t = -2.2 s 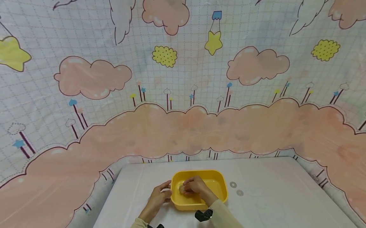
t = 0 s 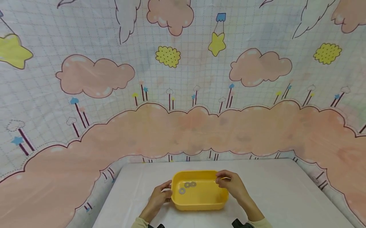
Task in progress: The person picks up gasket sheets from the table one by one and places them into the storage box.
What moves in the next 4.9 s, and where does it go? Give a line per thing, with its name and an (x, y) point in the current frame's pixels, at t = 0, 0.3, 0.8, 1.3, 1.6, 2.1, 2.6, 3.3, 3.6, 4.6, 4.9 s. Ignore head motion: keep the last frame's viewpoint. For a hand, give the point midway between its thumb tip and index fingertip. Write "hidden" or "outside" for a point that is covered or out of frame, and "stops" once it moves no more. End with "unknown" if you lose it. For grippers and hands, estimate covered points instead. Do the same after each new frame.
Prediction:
right hand: (212, 177) (220, 177) (229, 177) (234, 180) (236, 183) (240, 187) (238, 190) (237, 194) stops

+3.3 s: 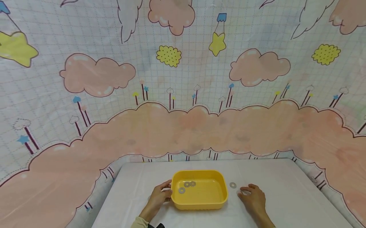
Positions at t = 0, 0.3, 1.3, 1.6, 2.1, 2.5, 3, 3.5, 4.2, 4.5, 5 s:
silver metal ring gasket: (241, 193) (241, 193) (241, 193) (241, 194) (240, 189) (234, 183) (225, 181) (215, 180) (202, 185) (198, 184) (194, 186)
right hand: (236, 192) (237, 193) (237, 193) (238, 193) (236, 187) (232, 182) (223, 179) (212, 178) (200, 183) (196, 182) (192, 185)

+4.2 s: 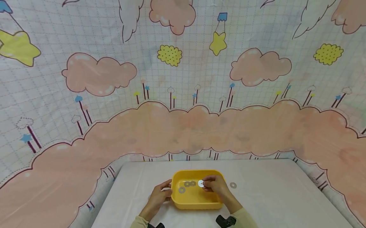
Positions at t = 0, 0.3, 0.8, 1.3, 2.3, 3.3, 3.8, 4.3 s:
silver metal ring gasket: (201, 184) (197, 183) (194, 185) (193, 191) stops
right hand: (199, 181) (195, 181) (191, 184) (190, 187) (200, 176) (217, 172) (227, 171) (231, 174)

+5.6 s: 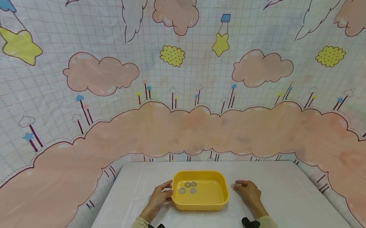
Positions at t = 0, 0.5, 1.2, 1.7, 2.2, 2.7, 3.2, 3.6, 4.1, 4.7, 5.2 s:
silver metal ring gasket: (234, 186) (234, 185) (235, 185) (235, 184) (234, 180) (228, 177) (216, 176) (208, 179) (200, 182) (194, 189) (193, 194)
right hand: (231, 184) (231, 184) (233, 184) (233, 181) (231, 177) (226, 174) (214, 174) (206, 177) (198, 180) (191, 186) (190, 192)

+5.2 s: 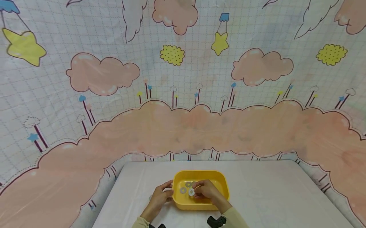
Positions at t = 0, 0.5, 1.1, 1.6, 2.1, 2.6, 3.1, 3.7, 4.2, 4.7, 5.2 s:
left hand: (170, 186) (169, 182) (169, 182) (169, 184) (169, 183) (170, 183) (169, 183) (169, 182) (165, 182) (156, 182) (150, 186)
right hand: (189, 190) (191, 181) (197, 176) (208, 173) (220, 173) (225, 176) (222, 179) stops

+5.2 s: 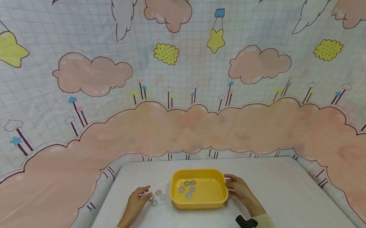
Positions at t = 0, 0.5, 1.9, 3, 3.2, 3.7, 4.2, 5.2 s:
silver metal ring gasket: (151, 198) (151, 198) (148, 198) (156, 184) (161, 179) (174, 175) (187, 174) (204, 174)
left hand: (148, 189) (147, 193) (146, 195) (151, 182) (156, 177) (169, 173) (181, 172) (199, 172)

